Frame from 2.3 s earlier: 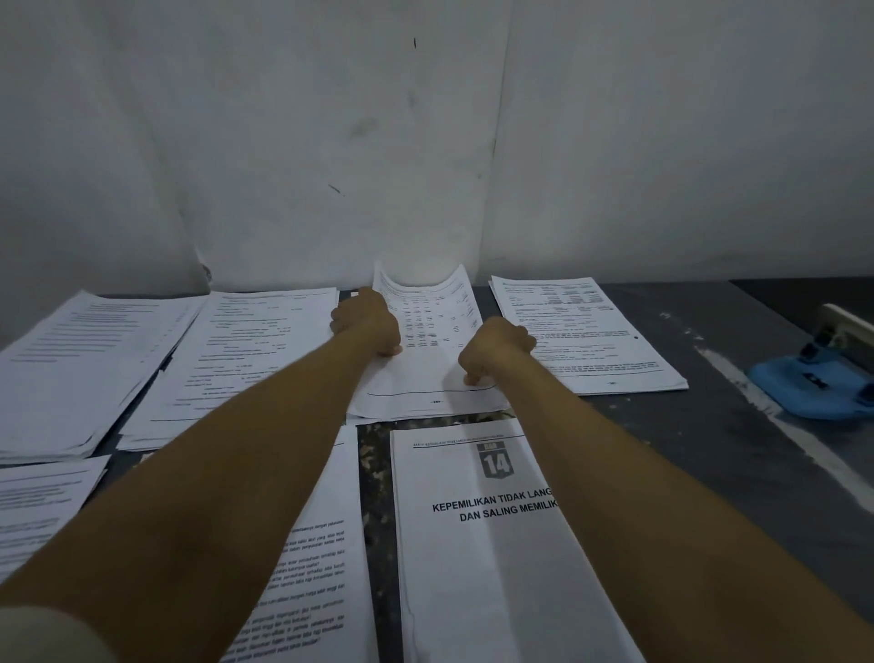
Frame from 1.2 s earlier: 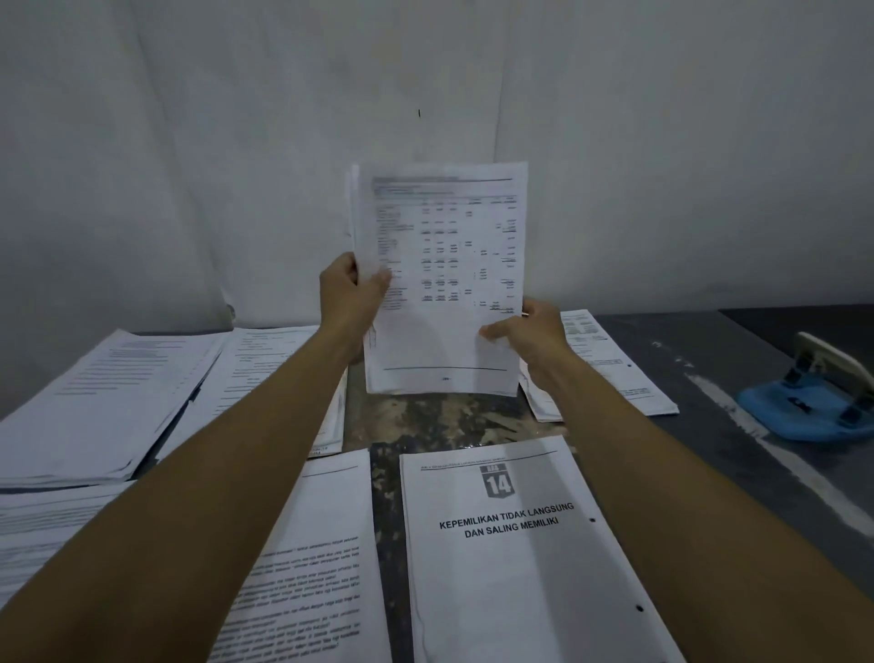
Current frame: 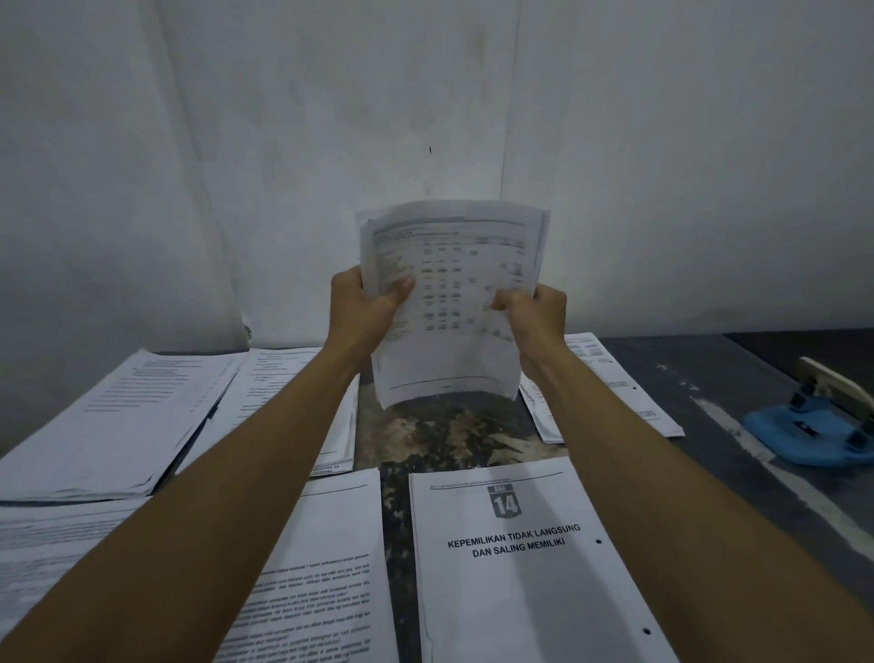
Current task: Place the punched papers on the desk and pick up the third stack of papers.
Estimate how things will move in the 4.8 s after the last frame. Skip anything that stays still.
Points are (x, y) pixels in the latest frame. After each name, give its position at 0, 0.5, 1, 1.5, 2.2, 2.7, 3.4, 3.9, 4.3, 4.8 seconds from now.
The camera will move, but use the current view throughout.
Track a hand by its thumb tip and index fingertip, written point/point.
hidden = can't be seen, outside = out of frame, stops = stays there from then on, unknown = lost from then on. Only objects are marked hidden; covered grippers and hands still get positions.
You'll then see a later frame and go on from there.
paper stack with a numeric table on top: (451, 301) (446, 321) (443, 319) (445, 322) (444, 309) (445, 319) (445, 317) (451, 317) (494, 276) (615, 315)
left hand: (412, 275)/(399, 267) (413, 298)/(401, 284) (418, 298)/(403, 283) (421, 299)/(403, 279) (419, 287)/(406, 271) (427, 299)/(409, 282) (428, 300)/(409, 282) (430, 305)/(418, 290) (462, 255)/(455, 243) (568, 283)/(563, 275)
right hand: (492, 302)/(494, 283) (496, 324)/(492, 305) (492, 330)/(499, 306) (498, 330)/(497, 309) (495, 302)/(492, 287) (493, 317)/(490, 299) (494, 311)/(489, 297) (497, 321)/(490, 314) (552, 267)/(542, 259) (672, 296)/(673, 280)

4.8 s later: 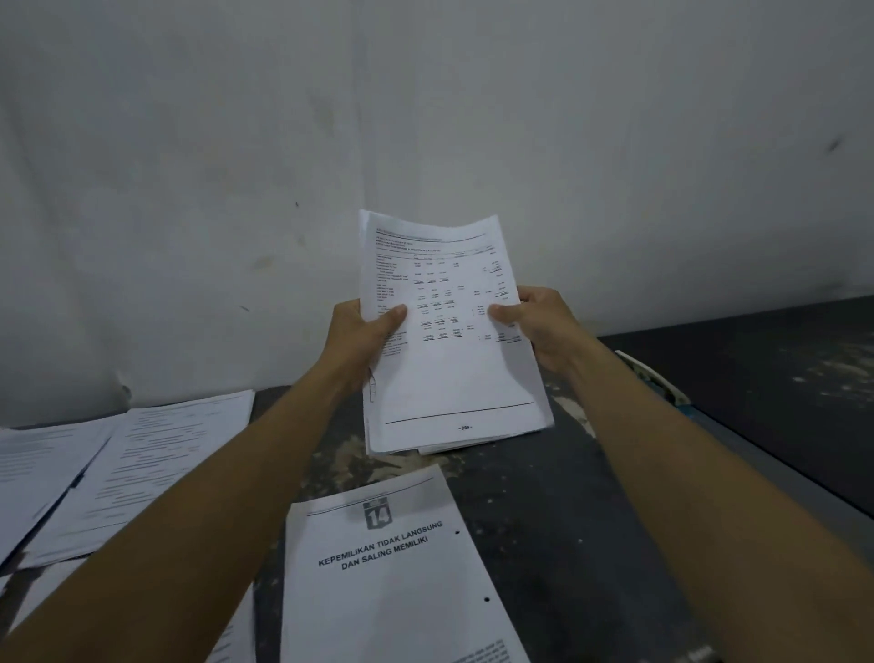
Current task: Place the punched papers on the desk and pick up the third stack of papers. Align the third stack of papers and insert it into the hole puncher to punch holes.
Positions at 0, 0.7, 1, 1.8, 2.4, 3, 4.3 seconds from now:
paper stack with a numeric table on top: (448, 334) (553, 396) (582, 412) (615, 421) (615, 418) (609, 419) (604, 419)
left hand: (405, 311)/(402, 304) (512, 379)/(506, 372) (542, 396)/(532, 391) (570, 404)/(565, 398) stops
right hand: (490, 313)/(487, 300) (633, 335)/(620, 330) (620, 347)/(613, 348) (635, 361)/(620, 359) (635, 372)/(620, 353) (622, 362)/(612, 365) (618, 373)/(609, 366)

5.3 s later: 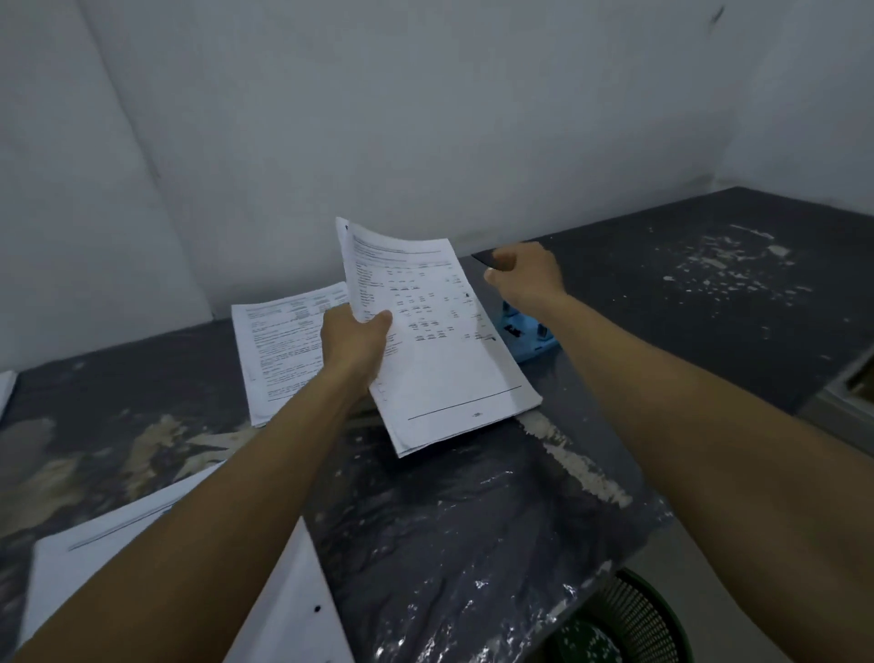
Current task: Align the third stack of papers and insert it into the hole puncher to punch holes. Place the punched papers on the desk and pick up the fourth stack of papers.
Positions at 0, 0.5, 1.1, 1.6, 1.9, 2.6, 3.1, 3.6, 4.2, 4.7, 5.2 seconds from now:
paper stack with a numeric table on top: (429, 338) (243, 308) outside (21, 431) outside outside stops
left hand: (385, 313)/(379, 306) (212, 279)/(208, 268) (8, 400)/outside (50, 434)/(32, 399) (36, 437)/(20, 404) outside outside outside outside outside outside
right hand: (490, 271)/(497, 267) (354, 286)/(352, 288) (188, 355)/(184, 360) (199, 387)/(196, 376) (182, 399)/(179, 382) outside outside outside outside outside outside

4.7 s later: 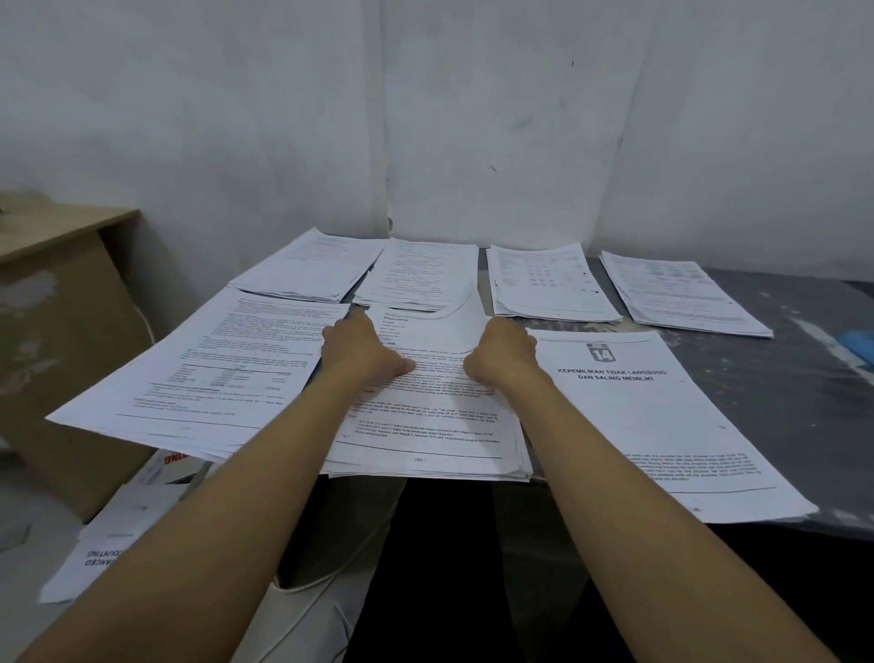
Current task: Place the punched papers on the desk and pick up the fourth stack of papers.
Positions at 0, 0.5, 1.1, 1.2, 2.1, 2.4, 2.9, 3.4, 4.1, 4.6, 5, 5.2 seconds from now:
paper stack with exercise questions on top: (427, 387) (427, 381) (429, 365) (425, 355) (427, 244) (429, 242) (429, 260) (424, 257) (468, 204) (606, 195) (713, 244) (753, 270)
left hand: (417, 364)/(361, 321) (405, 364)/(367, 337) (407, 358)/(395, 333) (404, 343)/(394, 319) (394, 209)/(380, 192) (395, 204)/(383, 193) (399, 236)/(385, 221) (401, 235)/(386, 219) (432, 178)/(424, 167) (578, 162)/(572, 156) (695, 208)/(697, 200) (738, 231)/(732, 223)
right hand: (479, 361)/(484, 345) (479, 368)/(484, 354) (474, 371)/(488, 349) (473, 352)/(488, 338) (483, 218)/(489, 200) (491, 225)/(488, 213) (484, 270)/(486, 252) (489, 250)/(507, 225) (532, 181)/(531, 176) (683, 174)/(684, 166) (808, 225)/(820, 211) outside

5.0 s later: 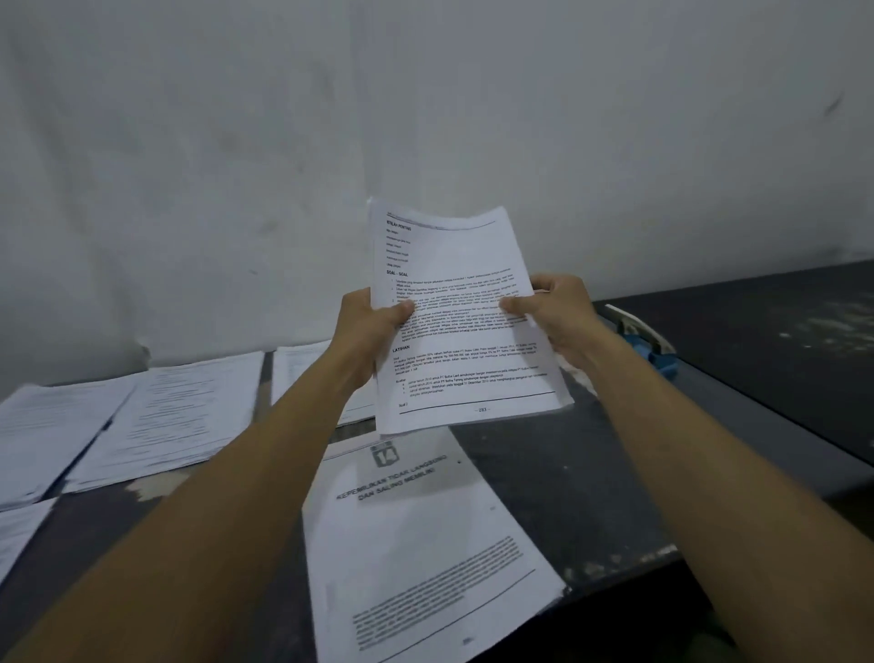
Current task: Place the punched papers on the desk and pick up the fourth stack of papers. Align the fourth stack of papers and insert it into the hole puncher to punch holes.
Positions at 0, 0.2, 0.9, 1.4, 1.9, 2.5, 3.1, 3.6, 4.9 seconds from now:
paper stack with exercise questions on top: (457, 317) (502, 327) (572, 373) (594, 373) (603, 375) (602, 379) (597, 377) (587, 376) (566, 362)
left hand: (413, 303)/(413, 296) (462, 310)/(456, 304) (535, 354)/(530, 347) (557, 357)/(548, 351) (563, 364)/(561, 358) (565, 369)/(567, 359) (565, 369)/(566, 359) (565, 370)/(568, 358) (536, 344)/(542, 332)
right hand: (501, 303)/(505, 289) (556, 302)/(560, 286) (621, 301)/(611, 304) (624, 303)/(611, 315) (622, 305)/(609, 317) (615, 306)/(606, 313) (610, 322)/(603, 316) (602, 347)/(598, 330) (618, 302)/(615, 300)

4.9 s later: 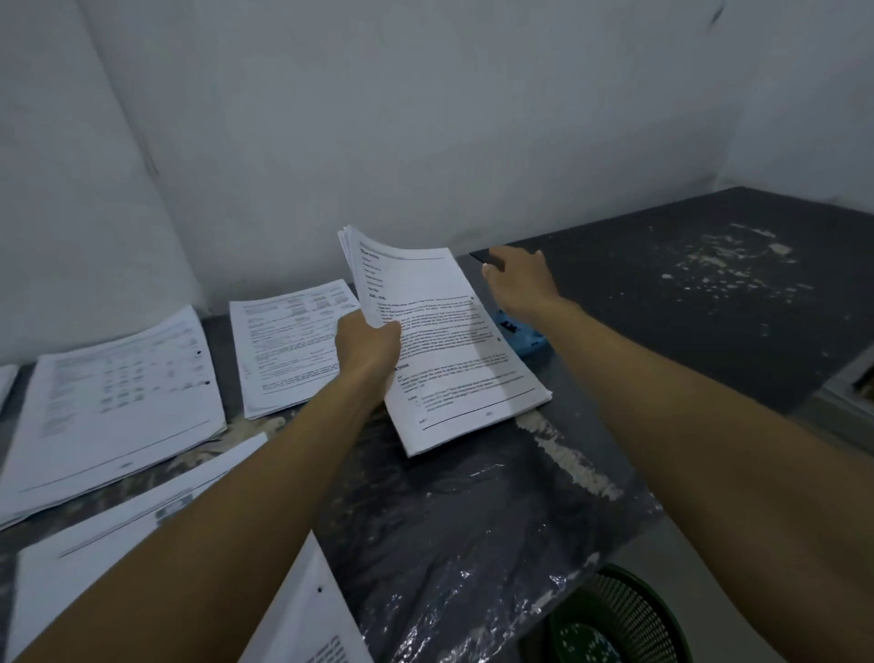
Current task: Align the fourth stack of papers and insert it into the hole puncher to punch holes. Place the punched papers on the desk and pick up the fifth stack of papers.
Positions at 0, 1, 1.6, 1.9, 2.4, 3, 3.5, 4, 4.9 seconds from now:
paper stack with exercise questions on top: (437, 342) (96, 311) outside outside outside outside outside stops
paper stack with sparse indented text on top: (6, 383) (6, 383) (6, 383) (6, 383) (6, 383) (6, 383) (6, 383) outside outside
left hand: (395, 326)/(399, 310) outside outside outside outside outside outside outside outside
right hand: (492, 262)/(492, 257) (156, 324)/(167, 294) outside outside outside outside outside outside outside

